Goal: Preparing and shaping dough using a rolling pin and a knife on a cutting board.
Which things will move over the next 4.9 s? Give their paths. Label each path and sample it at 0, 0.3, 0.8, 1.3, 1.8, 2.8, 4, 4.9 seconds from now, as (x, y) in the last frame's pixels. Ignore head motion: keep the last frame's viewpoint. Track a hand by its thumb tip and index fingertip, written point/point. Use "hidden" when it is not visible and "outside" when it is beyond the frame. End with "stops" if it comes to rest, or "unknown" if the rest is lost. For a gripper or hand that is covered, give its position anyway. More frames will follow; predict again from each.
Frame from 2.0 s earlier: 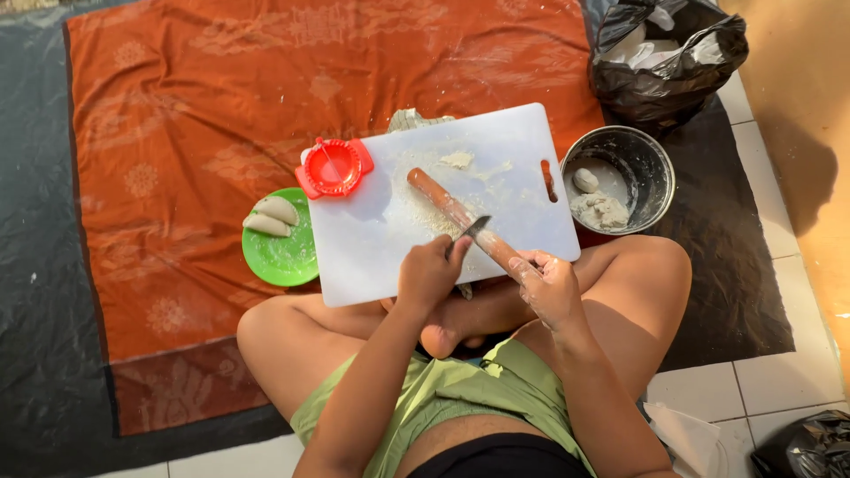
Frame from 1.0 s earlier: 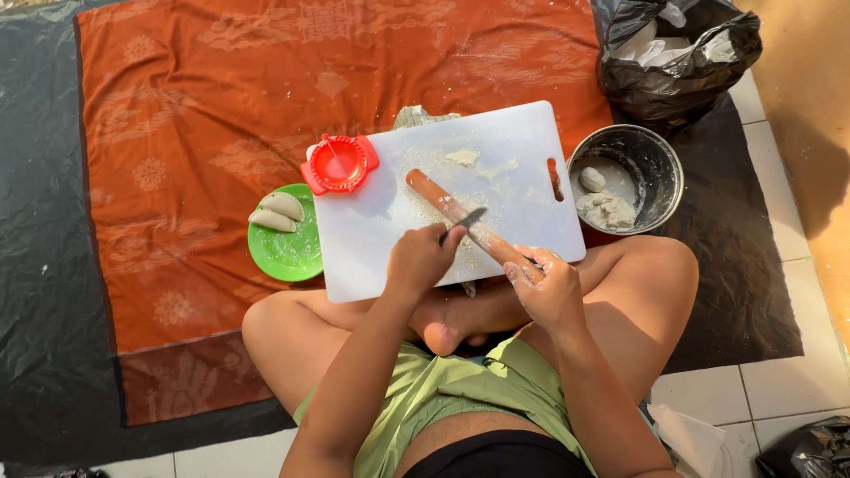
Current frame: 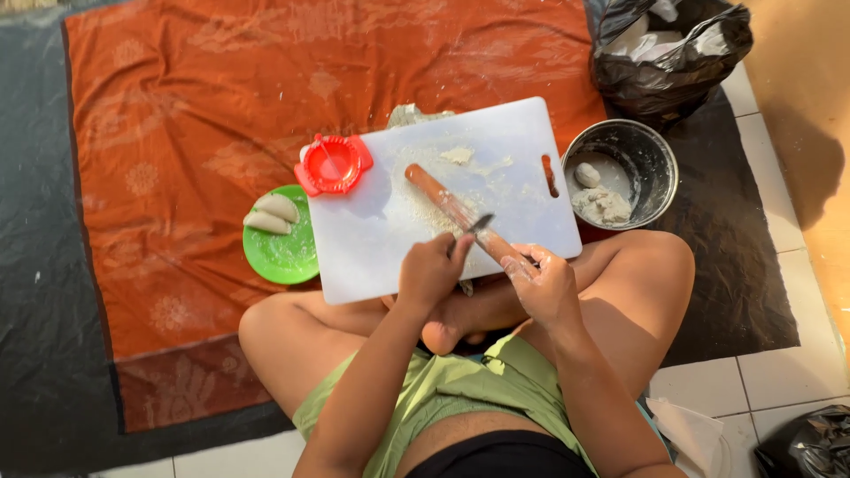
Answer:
small knife: (466, 235) (474, 239) (422, 213) (425, 216) (459, 241) (472, 244) (461, 237) (464, 237)
left hand: (471, 234)/(450, 265) (477, 239)/(456, 266) (415, 219)/(411, 235) (417, 226)/(416, 237) (448, 250)/(449, 250) (457, 252)/(458, 255) (453, 251)/(454, 253) (458, 247)/(456, 249)
right hand: (499, 256)/(510, 252) (503, 259)/(516, 250) (509, 270)/(522, 250) (507, 267)/(522, 247) (506, 274)/(517, 246) (516, 254)/(509, 251) stops

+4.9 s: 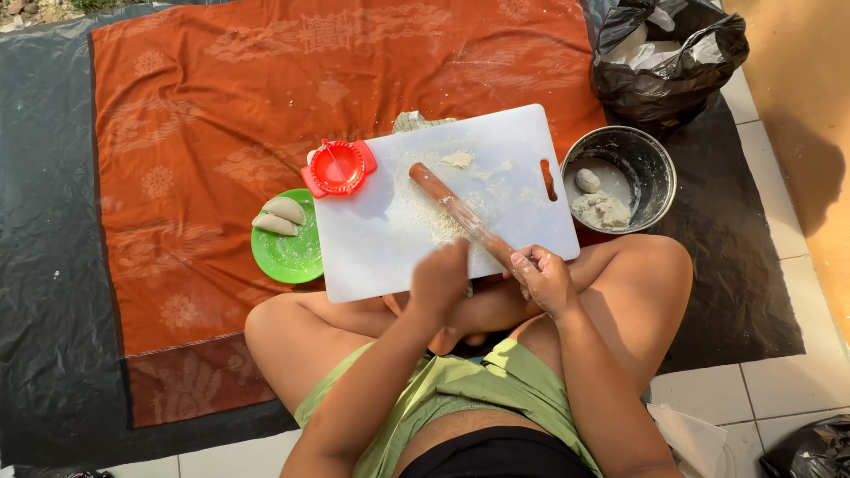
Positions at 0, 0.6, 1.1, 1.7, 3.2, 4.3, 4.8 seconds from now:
small knife: (467, 240) (475, 239) (443, 220) (426, 210) (443, 226) (419, 211) (413, 209)
left hand: (462, 251)/(459, 252) (463, 248)/(459, 257) (439, 226)/(428, 242) (426, 212)/(420, 236) (443, 229)/(428, 253) (416, 212)/(409, 235) (408, 215)/(410, 239)
right hand: (515, 255)/(511, 264) (522, 256)/(513, 268) (521, 257)/(517, 255) (521, 257)/(517, 255) (511, 262)/(516, 255) (515, 264)/(523, 253) (517, 272)/(528, 252)

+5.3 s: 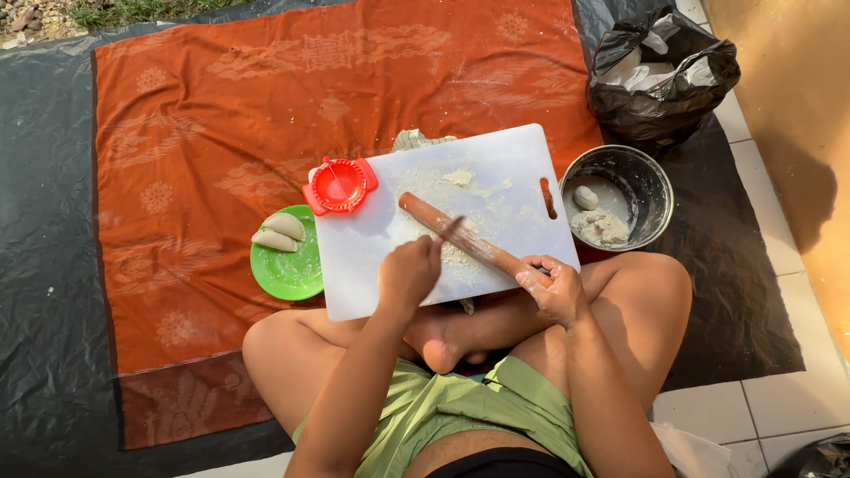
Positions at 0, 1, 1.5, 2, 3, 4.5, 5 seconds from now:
small knife: (441, 239) (446, 238) (459, 259) (433, 234) (443, 236) (462, 250) (470, 256)
left hand: (436, 242)/(427, 260) (446, 241)/(433, 261) (455, 269)/(449, 276) (428, 244)/(425, 255) (440, 244)/(437, 260) (460, 256)/(457, 265) (466, 259)/(464, 269)
right hand: (520, 272)/(521, 266) (520, 271)/(518, 265) (513, 282)/(524, 261) (516, 280)/(522, 266) (522, 268)/(519, 269) (531, 257)/(529, 277) (528, 255)/(537, 276)

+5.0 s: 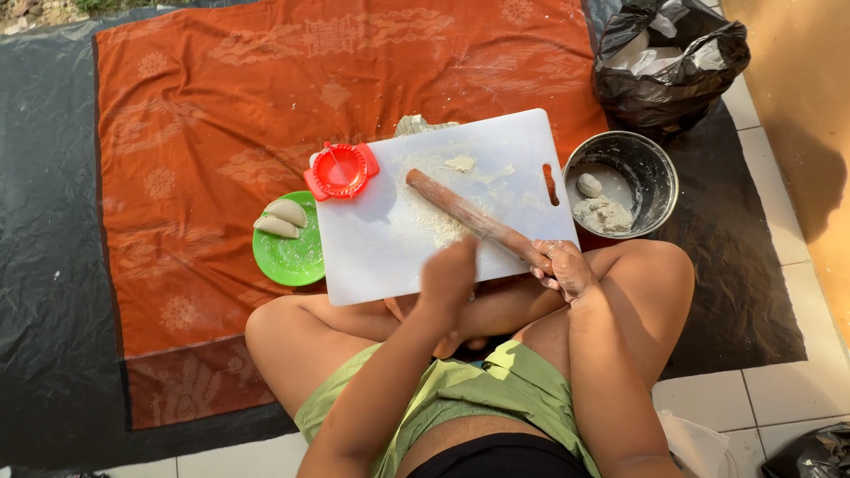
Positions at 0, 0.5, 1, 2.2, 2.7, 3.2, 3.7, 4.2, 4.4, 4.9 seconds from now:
small knife: (475, 240) (447, 224) (470, 232) (457, 225) (423, 216) (459, 233) (393, 210) (415, 222) (410, 210) (402, 217)
left hand: (471, 243)/(469, 253) (443, 235)/(442, 244) (461, 238)/(459, 253) (450, 230)/(443, 246) (425, 227)/(420, 239) (455, 241)/(451, 245) (391, 221)/(394, 225) (418, 240)/(414, 218) (409, 223)/(410, 210) (404, 237)/(402, 225)
right hand: (534, 240)/(543, 261) (530, 246)/(526, 259) (524, 251)/(524, 250) (529, 255)/(533, 250) (531, 253)/(538, 247) (530, 248)/(535, 242) (553, 241)/(545, 243) (535, 251)/(546, 239) (535, 251)/(545, 239) (510, 254)/(524, 244)

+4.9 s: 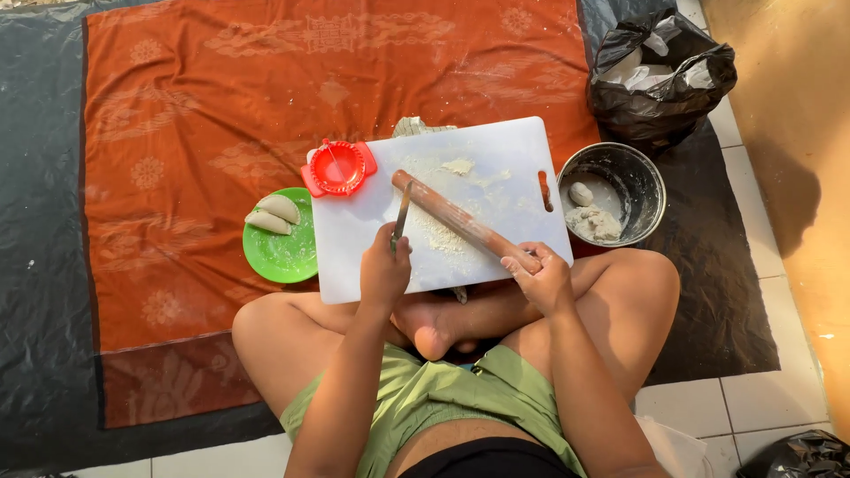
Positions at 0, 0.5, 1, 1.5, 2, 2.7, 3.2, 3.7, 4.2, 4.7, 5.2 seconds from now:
wooden rolling pin: (466, 223) (480, 204) (487, 154) (468, 156) (476, 156) (482, 155) stops
small knife: (400, 220) (383, 248) (401, 252) (405, 263) (397, 267) (422, 245) (449, 253) (446, 230) (434, 234) (438, 250) (418, 222)
left hand: (401, 240)/(399, 228) (380, 265)/(377, 255) (403, 267)/(396, 254) (405, 276)/(396, 267) (393, 281)/(390, 269) (413, 257)/(420, 249) (441, 261)/(441, 264) (439, 235)/(438, 241) (427, 238)/(429, 241) (430, 251)/(435, 252) (416, 221)/(412, 231)
right hand: (504, 259)/(518, 251) (522, 240)/(532, 241) (533, 194)/(545, 178) (503, 202)/(521, 175) (506, 202)/(528, 176) (488, 220)/(490, 202) (495, 214)/(502, 200) (496, 211)/(506, 198) (491, 212)/(503, 199) (493, 214)/(502, 202) (506, 209)/(511, 202)

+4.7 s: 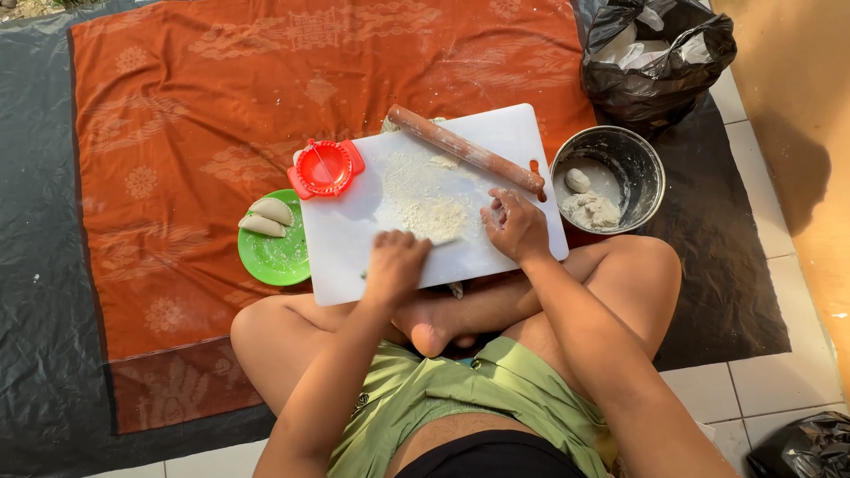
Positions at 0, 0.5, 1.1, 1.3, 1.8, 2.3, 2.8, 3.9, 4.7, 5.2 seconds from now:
small knife: (429, 247) (408, 219) (463, 236) (435, 214) (451, 231) (461, 242) (438, 225) (461, 232) (451, 219) (429, 225)
left hand: (420, 248)/(426, 249) (406, 218)/(402, 228) (455, 240)/(456, 247) (428, 221)/(427, 228) (437, 237)/(442, 242) (445, 251)/(454, 252) (424, 234)/(428, 237) (451, 245)/(452, 245) (441, 233)/(441, 232) (420, 237)/(420, 239)
right hand: (484, 209)/(493, 195) (497, 203)/(502, 195) (509, 209)/(502, 200) (503, 209)/(498, 198) (489, 214)/(495, 199) (486, 215)/(490, 201) (486, 221)/(489, 205) (479, 242)/(483, 198) stops

